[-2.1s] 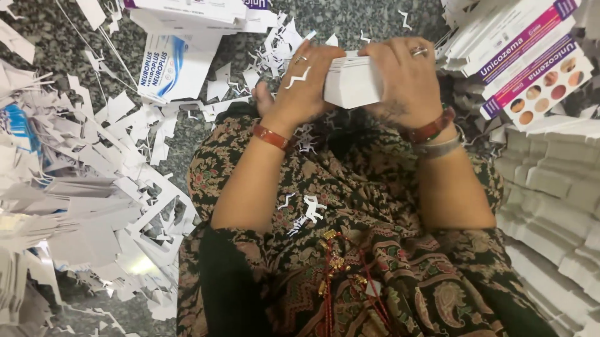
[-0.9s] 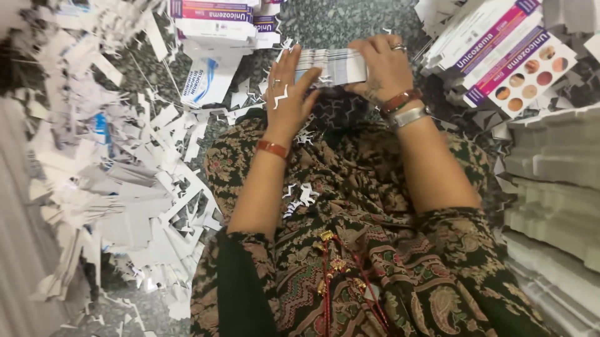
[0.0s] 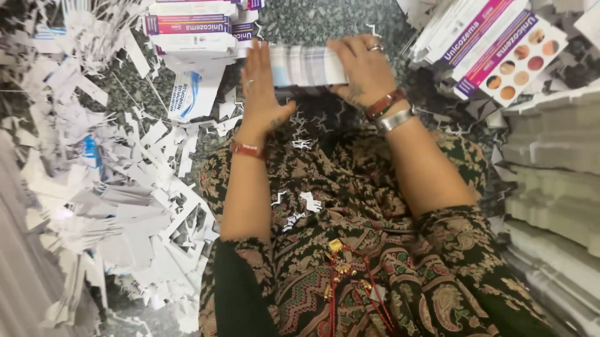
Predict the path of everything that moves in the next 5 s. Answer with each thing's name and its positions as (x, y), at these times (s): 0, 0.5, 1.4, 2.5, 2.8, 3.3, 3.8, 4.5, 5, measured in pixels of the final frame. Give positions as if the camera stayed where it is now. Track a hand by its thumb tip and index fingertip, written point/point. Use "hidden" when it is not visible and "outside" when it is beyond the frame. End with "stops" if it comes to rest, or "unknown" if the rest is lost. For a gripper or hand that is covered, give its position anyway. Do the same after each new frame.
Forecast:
stack of purple-and-white Unicozema cartons: (305, 66) (331, 71) (337, 66) (585, 38) (561, 42) (545, 37) (509, 20) stops
stack of purple-and-white Unicozema cartons: (199, 22) (199, 22) (199, 22) (199, 22) (199, 22) (199, 22) (199, 22) (199, 22) (188, 53)
left hand: (293, 100)/(253, 41) (294, 100)/(267, 38) (305, 97)/(277, 43) (284, 52)/(284, 45) (290, 57)/(289, 50) (300, 66)/(292, 55) (297, 68)/(282, 50) (259, 73)/(244, 62) (263, 59)/(254, 50)
right hand: (338, 90)/(332, 42) (366, 106)/(387, 7) (360, 89)/(376, 29) outside (593, 41)/(589, 28) (575, 39)/(568, 29) outside/(590, 1) (256, 28)/(251, 27) (212, 70)/(198, 58)

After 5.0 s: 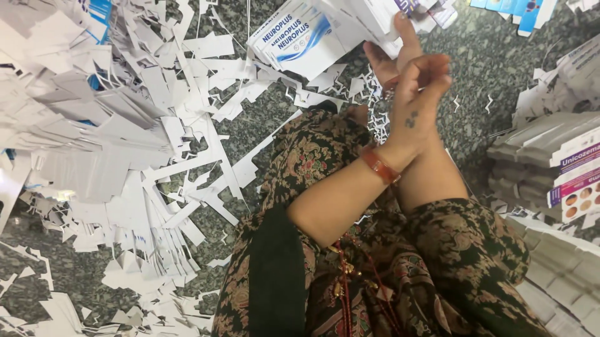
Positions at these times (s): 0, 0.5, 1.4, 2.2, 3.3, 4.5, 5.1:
stack of purple-and-white Unicozema cartons: (398, 17) (392, 7) (449, 109) (445, 94) (456, 95) (466, 95) (460, 96)
left hand: (451, 79)/(446, 63) (449, 73)/(445, 51) (438, 85)/(404, 60) (404, 116)/(432, 48) (393, 89)/(422, 56) (445, 104)/(449, 100) (457, 97)/(455, 88)
right hand: (428, 63)/(399, 28) (415, 35)/(396, 32) (434, 161)/(433, 145) (456, 127)/(469, 110) (436, 124)/(493, 77) (441, 130)/(498, 92) (436, 130)/(490, 97)

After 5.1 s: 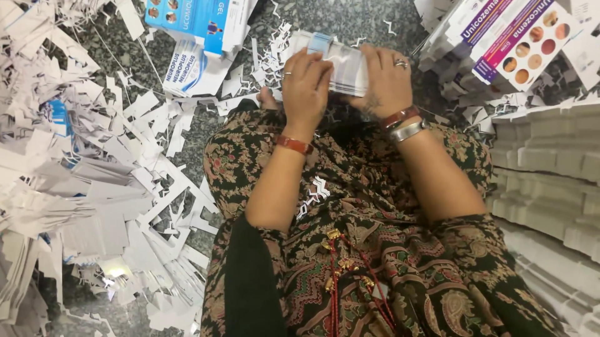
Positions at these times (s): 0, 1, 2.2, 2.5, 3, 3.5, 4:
stack of purple-and-white Unicozema cartons: (333, 66) (331, 76) (366, 74) (362, 74) (329, 73) (336, 72) (329, 80)
left hand: (328, 68)/(324, 61) (281, 58)/(287, 57) (335, 104)/(348, 49) (337, 103)/(347, 47) (278, 98)/(261, 37) (304, 75)/(308, 47) (282, 53)/(271, 42)
right hand: (346, 101)/(366, 49) (348, 105)/(366, 56) (400, 79)/(399, 60) (371, 93)/(411, 18) (343, 106)/(354, 49) (342, 107)/(354, 50) (338, 113)/(349, 60)

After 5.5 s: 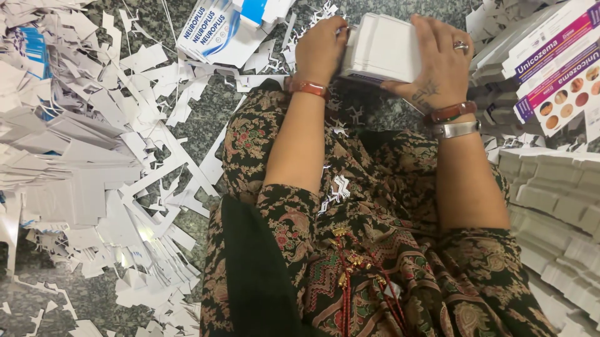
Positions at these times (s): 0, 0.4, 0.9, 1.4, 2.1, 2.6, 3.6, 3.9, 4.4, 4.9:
stack of purple-and-white Unicozema cartons: (386, 51) (385, 49) (383, 47) (401, 72) (416, 64) (407, 68) (410, 56) (407, 53) (404, 57) (426, 57)
left hand: (345, 29)/(344, 25) (348, 27)/(350, 19) outside/(299, 11) (346, 94)/(364, 27) (377, 90)/(420, 31) (360, 84)/(377, 27) (361, 70)/(386, 15) (361, 68)/(385, 14) (369, 67)/(384, 15) (366, 67)/(391, 19)
right hand: (388, 90)/(419, 23) (388, 88)/(419, 23) (389, 88)/(421, 27) (409, 107)/(441, 54) (420, 99)/(450, 52) (423, 90)/(452, 46) (408, 127)/(446, 69) (389, 99)/(419, 16) (382, 94)/(402, 5) (424, 96)/(497, 6)

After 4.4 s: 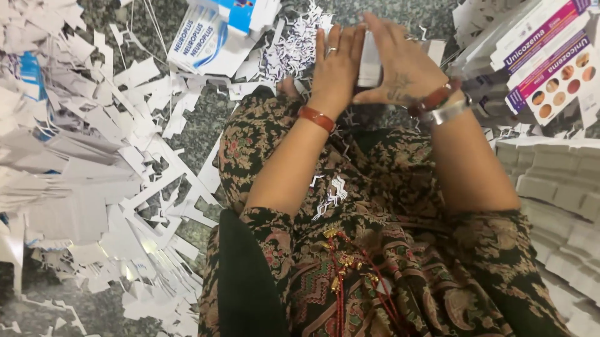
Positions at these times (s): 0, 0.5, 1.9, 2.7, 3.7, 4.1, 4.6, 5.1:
stack of purple-and-white Unicozema cartons: (380, 61) (410, 58) (420, 93) (418, 191) (424, 134) outside outside outside
left hand: (350, 73)/(357, 22) (346, 73)/(365, 25) (376, 61)/(368, 25) (408, 184)/(420, 89) (396, 143)/(375, 100) (424, 74)/(416, 62) (379, 97)/(377, 92) (373, 101)/(370, 91)
right hand: (361, 99)/(370, 13) (403, 98)/(464, 6) (456, 96)/(430, 74) (405, 176)/(382, 141) (445, 150)/(417, 132) outside outside outside

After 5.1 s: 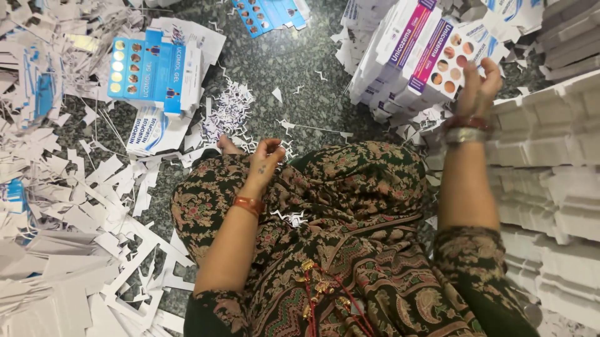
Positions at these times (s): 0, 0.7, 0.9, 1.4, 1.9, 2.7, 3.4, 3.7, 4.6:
stack of blue Ucomol Gel cartons: (152, 70) (152, 70) (152, 70) (157, 102) (161, 102) (166, 97) (340, 74) (324, 80) (298, 122)
white-and-blue Neuroplus carton sheet: hidden hidden hidden hidden hidden hidden (239, 78) (195, 88) (190, 88)
left hand: (283, 149)/(280, 142) (243, 113)/(233, 108) (194, 108)/(189, 113) (172, 105)/(184, 114) (164, 103)/(183, 113) (175, 104)/(170, 107) (213, 122)/(209, 115) (200, 123)/(193, 126) (300, 138)/(281, 110)
right hand: (469, 64)/(476, 60) (300, 144)/(297, 140) (305, 143)/(302, 140) (303, 149)/(300, 144) (304, 150)/(302, 144) (307, 143)/(306, 132) (375, 102)/(379, 88) (363, 103)/(374, 85) (307, 139)/(311, 95)

